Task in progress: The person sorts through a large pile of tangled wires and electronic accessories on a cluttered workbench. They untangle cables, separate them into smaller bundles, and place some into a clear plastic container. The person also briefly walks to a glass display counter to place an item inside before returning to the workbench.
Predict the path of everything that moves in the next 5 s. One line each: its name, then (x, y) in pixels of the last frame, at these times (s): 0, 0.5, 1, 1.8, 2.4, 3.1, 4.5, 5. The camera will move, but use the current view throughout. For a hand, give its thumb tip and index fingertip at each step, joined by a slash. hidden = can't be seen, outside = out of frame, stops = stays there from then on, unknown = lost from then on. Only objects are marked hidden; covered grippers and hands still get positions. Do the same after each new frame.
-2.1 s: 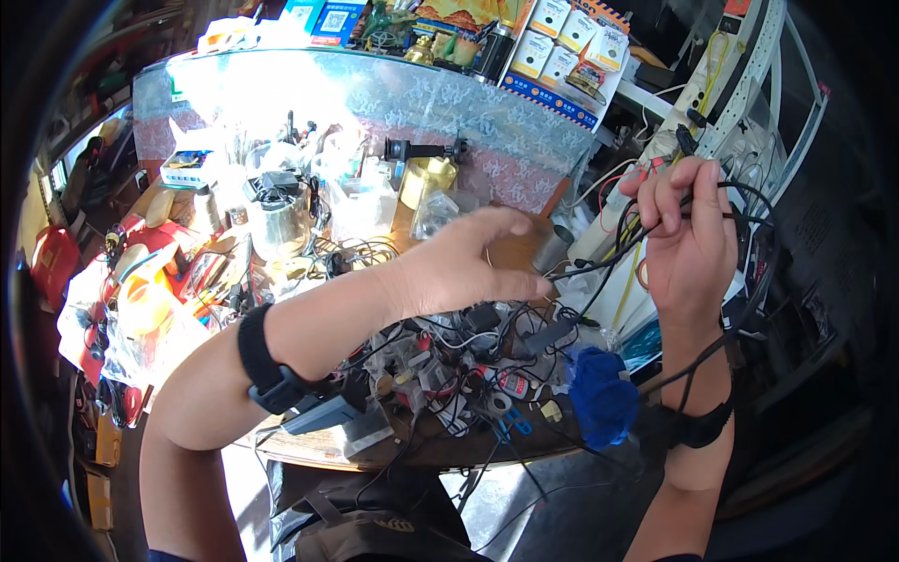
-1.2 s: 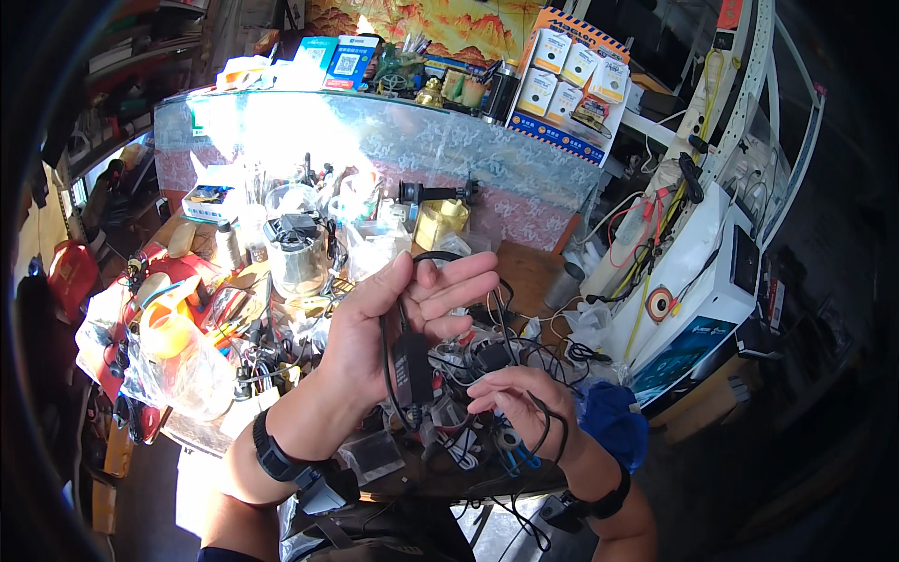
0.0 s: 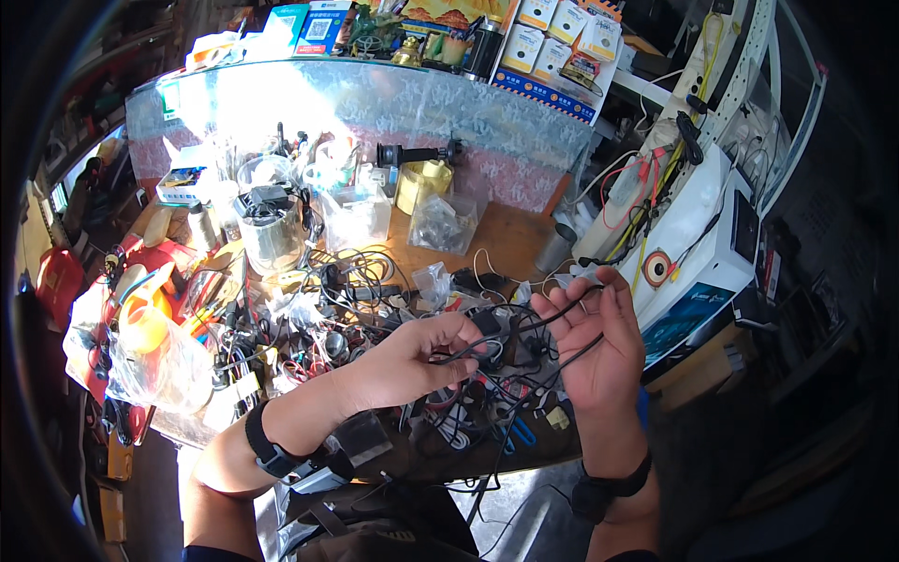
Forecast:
long black cable with adapter: (520, 337) (535, 364) (509, 367) (428, 325) (398, 344) (456, 363) (427, 353) (389, 332)
left hand: (477, 372)/(483, 355) (459, 331)/(454, 348) (485, 356)/(486, 373) (438, 283)/(449, 320) (416, 322)/(409, 355) (488, 402)/(489, 400) (440, 365)/(448, 359) (414, 346)/(424, 342)
right hand: (614, 287)/(600, 267) (608, 314)/(589, 292) (528, 341)/(508, 338) (454, 405)/(447, 358) (491, 390)/(490, 380) (460, 337)/(452, 305) (478, 350)/(477, 321) (477, 339)/(462, 312)

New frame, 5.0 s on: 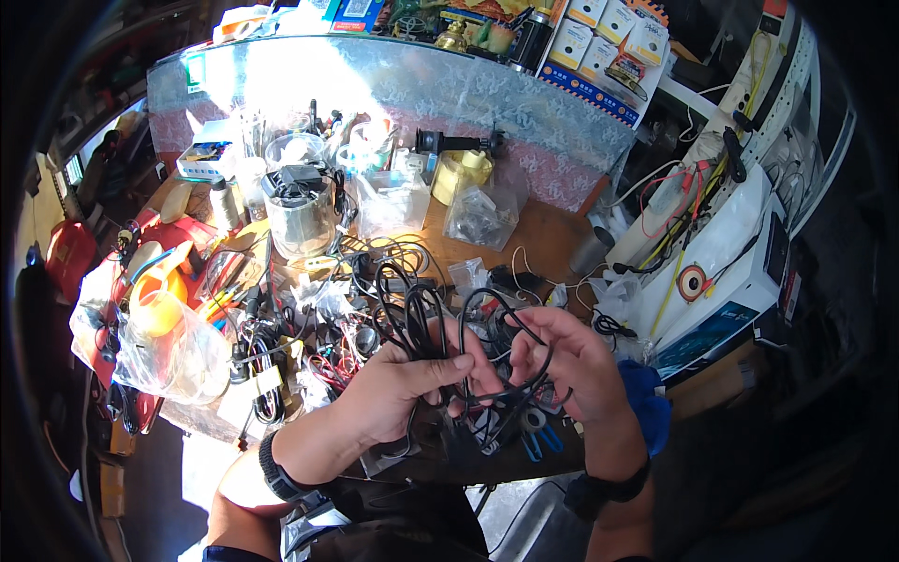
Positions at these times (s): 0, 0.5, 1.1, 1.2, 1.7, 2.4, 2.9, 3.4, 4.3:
long black cable with adapter: (438, 337) (470, 325) (451, 291) (439, 284) (441, 290) (399, 262) (418, 278) (481, 326) (436, 280)
left hand: (470, 357)/(479, 352) (489, 364)/(508, 327) (479, 308)/(490, 299) (467, 296)/(482, 288) (476, 287)/(479, 307) (432, 246)/(430, 285) (465, 280)/(456, 306) (506, 362)/(501, 332) (490, 296)/(483, 278)
right hand: (531, 350)/(515, 318) (529, 325)/(536, 287) (527, 318)/(535, 280) (519, 319)/(525, 283) (529, 316)/(524, 298) (461, 363)/(483, 303) (469, 370)/(473, 342) (518, 325)/(517, 304) (475, 297)/(502, 226)

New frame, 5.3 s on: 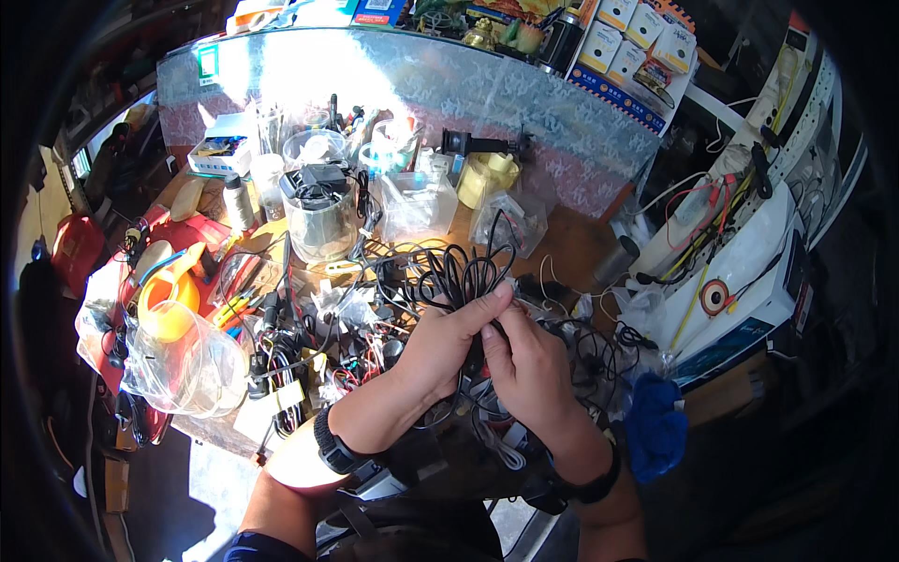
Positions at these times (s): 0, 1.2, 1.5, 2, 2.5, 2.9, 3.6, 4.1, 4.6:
long black cable with adapter: (466, 287) (430, 267) (371, 257) (363, 259) (380, 266) (340, 248) (431, 300) (505, 363) (465, 362)
left hand: (500, 280)/(504, 292) (468, 255)/(471, 289) (397, 227)/(423, 264) (370, 219)/(397, 248) (387, 223)/(409, 246) (341, 205)/(363, 236) (479, 298)/(482, 336) (546, 376)/(551, 386) (509, 391)/(503, 400)
right hand: (487, 332)/(500, 281) (580, 392)/(569, 372) (519, 408)/(506, 399) (521, 391)/(524, 380) (522, 387)/(505, 376) (528, 397)/(515, 401) (552, 436)/(542, 441) (533, 333)/(531, 338) (574, 322)/(558, 329)

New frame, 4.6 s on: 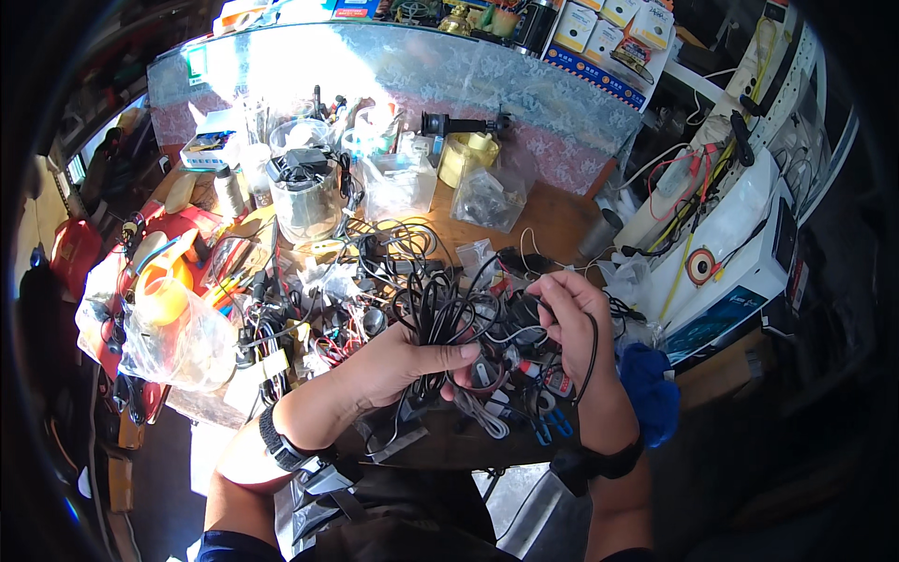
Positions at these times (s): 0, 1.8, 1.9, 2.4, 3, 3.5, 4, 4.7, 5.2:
long black cable with adapter: (435, 320) (375, 251) (367, 249) (409, 271) (436, 295) (385, 258) (369, 250) (430, 298) (407, 277)
left hand: (476, 345)/(473, 355) (410, 249)/(415, 243) (401, 245)/(409, 247) (444, 295)/(462, 283) (471, 304)/(486, 295) (396, 215)/(403, 239) (412, 242)/(411, 253) (450, 271)/(476, 287) (425, 250)/(437, 272)
right hand: (544, 280)/(530, 289) (487, 342)/(473, 322) (500, 340)/(487, 322) (533, 320)/(518, 334) (486, 342)/(486, 329) (446, 400)/(442, 375) (592, 337)/(580, 342) (466, 366)/(481, 354) (479, 365)/(488, 358)

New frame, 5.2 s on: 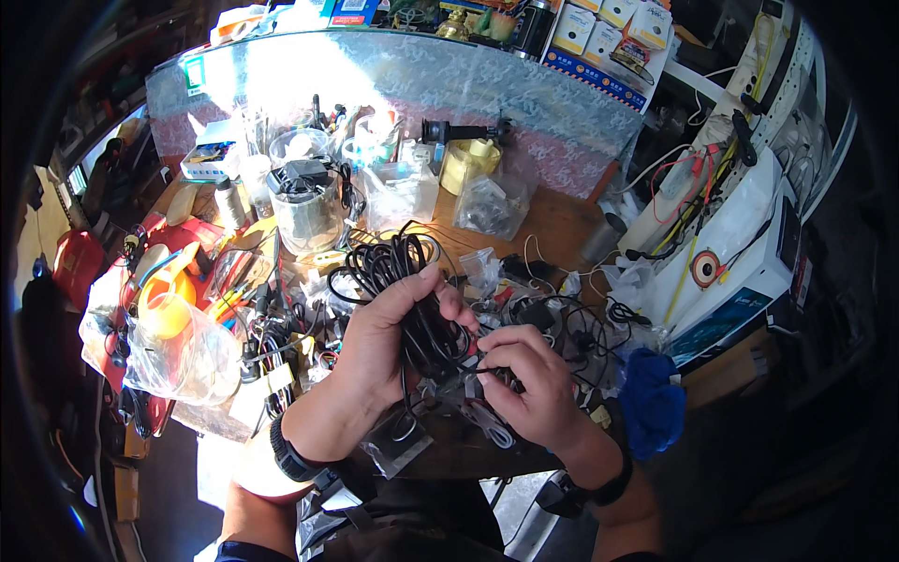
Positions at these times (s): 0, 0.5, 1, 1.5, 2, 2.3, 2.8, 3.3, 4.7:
long black cable with adapter: (410, 292) (404, 301) (449, 336) (422, 301) (419, 304) (420, 304) (441, 324) (553, 342) (518, 369)
left hand: (428, 265)/(440, 287) (451, 330)/(446, 325) (460, 307)/(488, 323) (454, 305)/(461, 303) (453, 307)/(459, 305) (455, 303)/(470, 308) (478, 341)/(468, 308) (513, 392)/(508, 298) (481, 367)/(488, 340)
right hand: (484, 378)/(493, 371) (540, 349)/(534, 365) (485, 335)/(494, 285) (491, 361)/(484, 312) (499, 388)/(491, 400) (505, 367)/(511, 346) (477, 393)/(500, 319) (517, 376)/(517, 325) (493, 386)/(492, 378)

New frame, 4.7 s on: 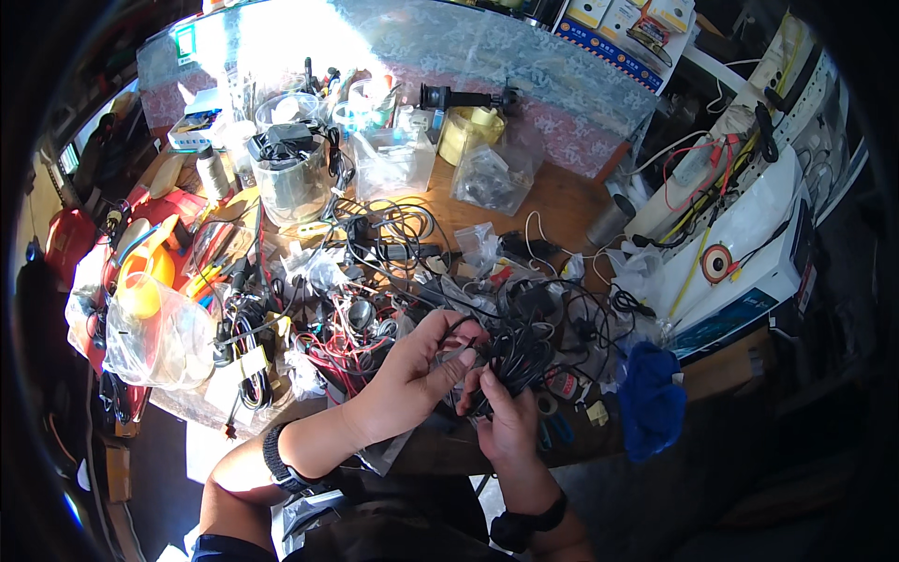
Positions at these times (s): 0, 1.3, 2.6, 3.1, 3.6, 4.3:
long black cable with adapter: (514, 362) (514, 373) (487, 310) (511, 306) (497, 309) (489, 310)
black cable bundle with yellow tape: (253, 361) (253, 361) (253, 361) (253, 361) (253, 361) (342, 293)
thin short wire: hidden hidden (385, 260) (333, 249) hidden hidden
left hand: (472, 360)/(481, 330) (487, 428)/(482, 346) (348, 196)/(356, 209) (307, 190)/(314, 203) (256, 403)/(240, 331) (359, 356)/(352, 290)
right hand: (484, 379)/(484, 368) (459, 428)/(451, 409) (478, 319)/(469, 308) (504, 311)/(500, 302) (493, 305)/(492, 297) (488, 312)/(485, 304)

